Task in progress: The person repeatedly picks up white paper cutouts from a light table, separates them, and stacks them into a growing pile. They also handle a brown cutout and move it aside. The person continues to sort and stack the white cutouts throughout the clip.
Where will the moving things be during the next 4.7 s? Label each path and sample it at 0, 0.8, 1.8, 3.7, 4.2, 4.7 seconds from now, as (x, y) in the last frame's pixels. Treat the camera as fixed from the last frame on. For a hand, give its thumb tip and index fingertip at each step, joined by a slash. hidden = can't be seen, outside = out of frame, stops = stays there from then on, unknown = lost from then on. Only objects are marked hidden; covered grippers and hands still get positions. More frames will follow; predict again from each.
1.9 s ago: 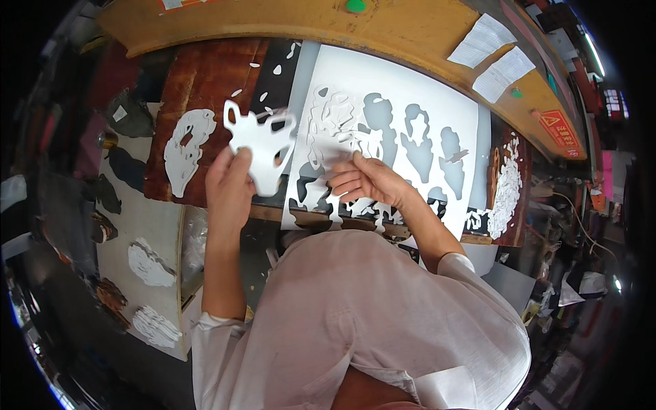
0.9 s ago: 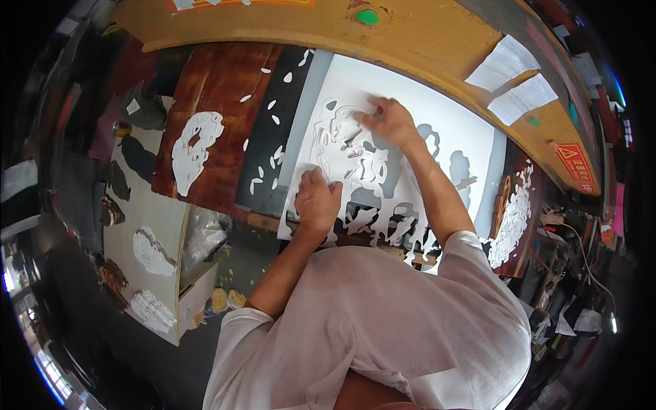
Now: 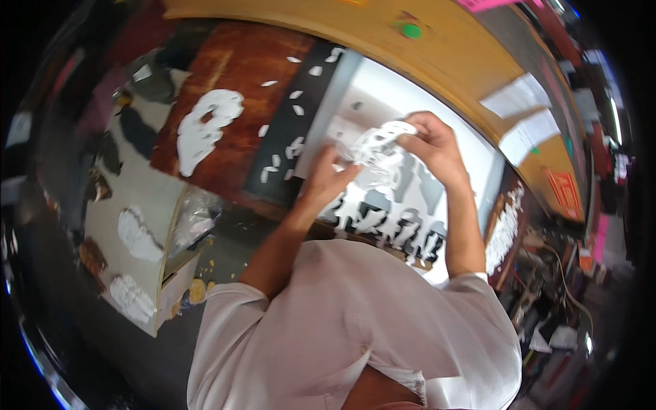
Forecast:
white perforated cutout: (373, 154) (204, 123) (198, 126) stops
white perforated cutout: hidden (346, 152) (351, 145) (343, 178) (354, 182) (316, 198)
left hand: (362, 168)/(350, 153) (193, 160)/(182, 152) (376, 163)/(369, 151) (342, 178)/(346, 173) (317, 182)/(329, 178) (283, 195)/(292, 186)
right hand: (401, 138)/(402, 127) (335, 94)/(332, 88) (379, 172)/(380, 160) (348, 200)/(347, 172) (399, 168)/(397, 174) (350, 206)/(349, 195)

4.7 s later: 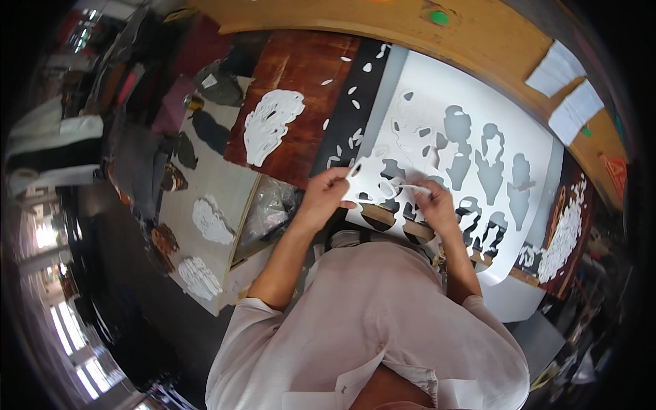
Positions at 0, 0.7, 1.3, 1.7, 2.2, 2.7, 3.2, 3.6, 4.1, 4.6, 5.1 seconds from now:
white perforated cutout: (375, 184) (280, 136) (274, 125) stops
white perforated cutout: (413, 127) (413, 127) (413, 127) (413, 127) (413, 127) (413, 127) (412, 136) (419, 127) (507, 28) (409, 174) (406, 175)
left hand: (344, 181)/(353, 173) (256, 165)/(261, 158) (262, 157)/(243, 151) (272, 154)/(260, 143) (407, 166)/(404, 143) (400, 178)/(393, 179) (408, 173)/(410, 172) (412, 167)/(416, 171) (406, 169)/(396, 178) (401, 167)/(410, 168) (407, 155)/(408, 155)
right hand: (410, 194)/(409, 184) (316, 102)/(303, 99) (301, 88)/(303, 76) (438, 133)/(435, 128) (440, 168)/(441, 158) (420, 180)/(421, 162) (425, 182)/(421, 162) (438, 140)/(436, 137) (541, 36)/(530, 39) (416, 197)/(413, 191) (419, 156)/(418, 143)

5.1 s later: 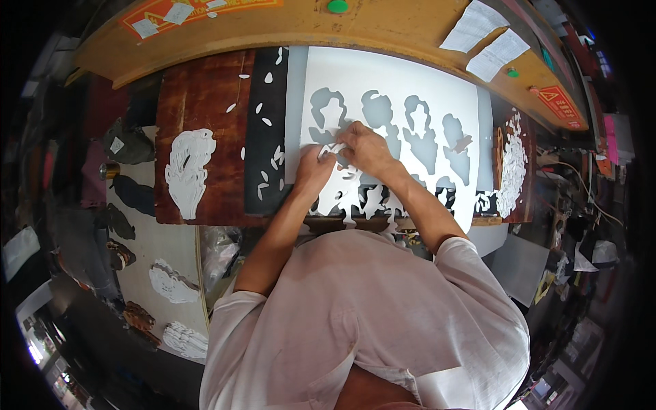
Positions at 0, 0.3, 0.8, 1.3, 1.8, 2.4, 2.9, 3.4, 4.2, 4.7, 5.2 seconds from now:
white perforated cutout: (339, 176) (341, 178) (348, 167) (349, 171) (316, 164) (251, 167) (228, 187) (201, 183) (193, 166) (197, 169) (188, 167)
left hand: (333, 155)/(334, 154) (339, 155)/(341, 158) (334, 153)/(335, 159) (329, 163)/(334, 164) (295, 180)/(301, 179) (238, 195)/(249, 189) (223, 205)/(231, 194) (193, 207)/(200, 202) (215, 195)/(179, 183) (209, 199)/(186, 186) (212, 208)/(184, 194)
right hand: (346, 151)/(340, 139) (351, 152)/(345, 144) (382, 148)/(382, 150) (361, 161)/(356, 167) (313, 173)/(308, 167) (260, 156)/(258, 151) (243, 161)/(244, 166) (230, 131)/(227, 132) (217, 154)/(189, 130) (226, 151)/(189, 137) (272, 185)/(259, 155)

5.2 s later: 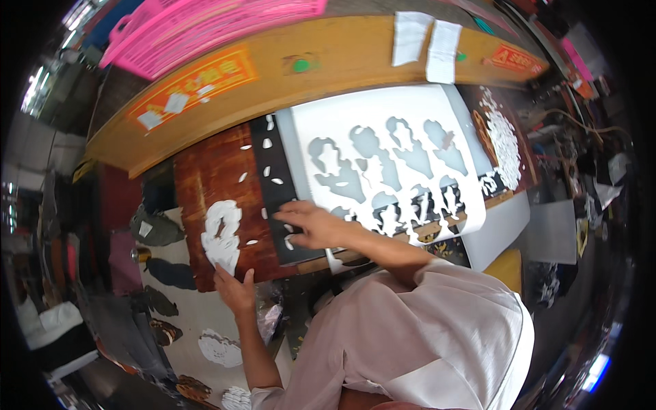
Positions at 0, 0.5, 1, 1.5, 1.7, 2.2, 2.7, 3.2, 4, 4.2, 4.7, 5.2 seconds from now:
large white sheet with cut holes: (384, 159) (392, 161) (381, 155) (388, 164) (391, 161) (396, 168) stops
brown wooden cutting die: (483, 136) (483, 136) (483, 136) (483, 136) (483, 136) (483, 136) (484, 125) (346, 154) (338, 181) (338, 181) (331, 198) (344, 219)
red-brown sliding press board: (217, 187) (217, 187) (217, 187) (217, 187) (217, 187) (217, 187) (217, 187) (217, 187) (220, 192) (238, 217) (243, 233) (226, 194)
left hand: (251, 269)/(224, 263) (310, 247)/(315, 254) (333, 253)/(322, 265) (323, 249)/(315, 259) (312, 241)/(314, 252) (324, 237)/(309, 234) (390, 218)/(379, 199) (335, 210)/(320, 195) (317, 249)/(313, 247) (312, 243)/(307, 251) (310, 241)/(305, 252) (316, 246)/(313, 257)
right hand: (300, 234)/(282, 212) (471, 192)/(472, 192) (468, 183)/(471, 175) (475, 193)/(477, 193) (476, 189)/(479, 194) (490, 158)/(494, 151) (480, 140)/(480, 137) (345, 170)/(349, 157) (390, 175)/(392, 165) (409, 192)/(411, 180) (366, 226)/(355, 201) (372, 227)/(342, 207)

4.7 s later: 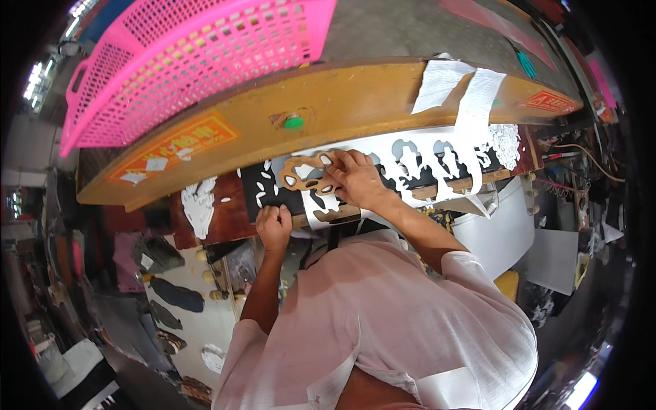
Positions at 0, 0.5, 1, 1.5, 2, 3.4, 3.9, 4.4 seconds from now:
brown wooden cutting die: (316, 172) (324, 191) (333, 134) (322, 137) (313, 134) hidden hidden (325, 169)
red-brown sliding press board: (226, 200) (211, 160) (207, 153) (206, 152) (203, 152) (226, 219) (229, 219) (219, 190)
left hand: (284, 207)/(279, 218) (289, 212)/(285, 223) (292, 212)/(287, 224) (313, 187)/(311, 201) (300, 200)/(299, 211) (289, 199)/(286, 207) (288, 199)/(285, 208) (315, 216)/(316, 220)
right hand: (340, 194)/(329, 167) (345, 195)/(314, 172) (320, 145)/(329, 125) (315, 153)/(321, 133) (295, 95)/(302, 101) (355, 178)/(351, 177) (372, 197)/(378, 199) (338, 203)/(341, 170)

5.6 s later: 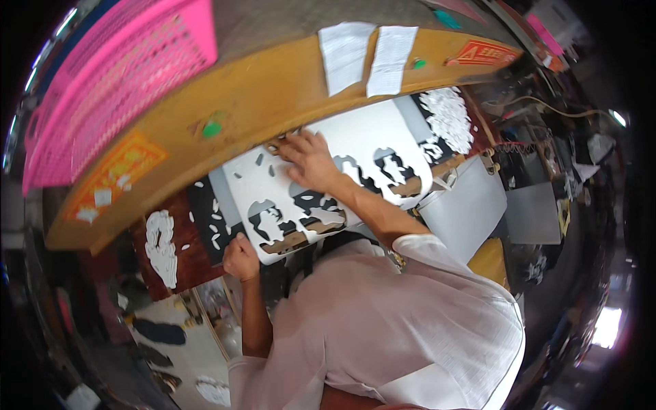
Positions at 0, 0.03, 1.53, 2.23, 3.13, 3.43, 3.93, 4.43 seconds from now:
brown wooden cutting die: (289, 146) (294, 149) (321, 208) (417, 214) (404, 208) (372, 225) (379, 230) hidden
red-brown sliding press board: (174, 220) (177, 223) (205, 284) (208, 309) (208, 309) (208, 309) (224, 320) (242, 347)
left hand: (241, 236)/(243, 247) (241, 235)/(243, 246) (290, 271)/(296, 271) (371, 248)/(365, 245) (436, 296)/(434, 290) (328, 318)/(325, 310) (306, 328)/(295, 325) (298, 323)/(287, 317)
right hand: (295, 168)/(288, 149) (304, 172)/(297, 155) (364, 230)/(365, 205) (420, 234)/(412, 205) (411, 241)/(403, 219) (386, 253)/(376, 242) (442, 228)/(440, 219) (442, 257)/(442, 245)

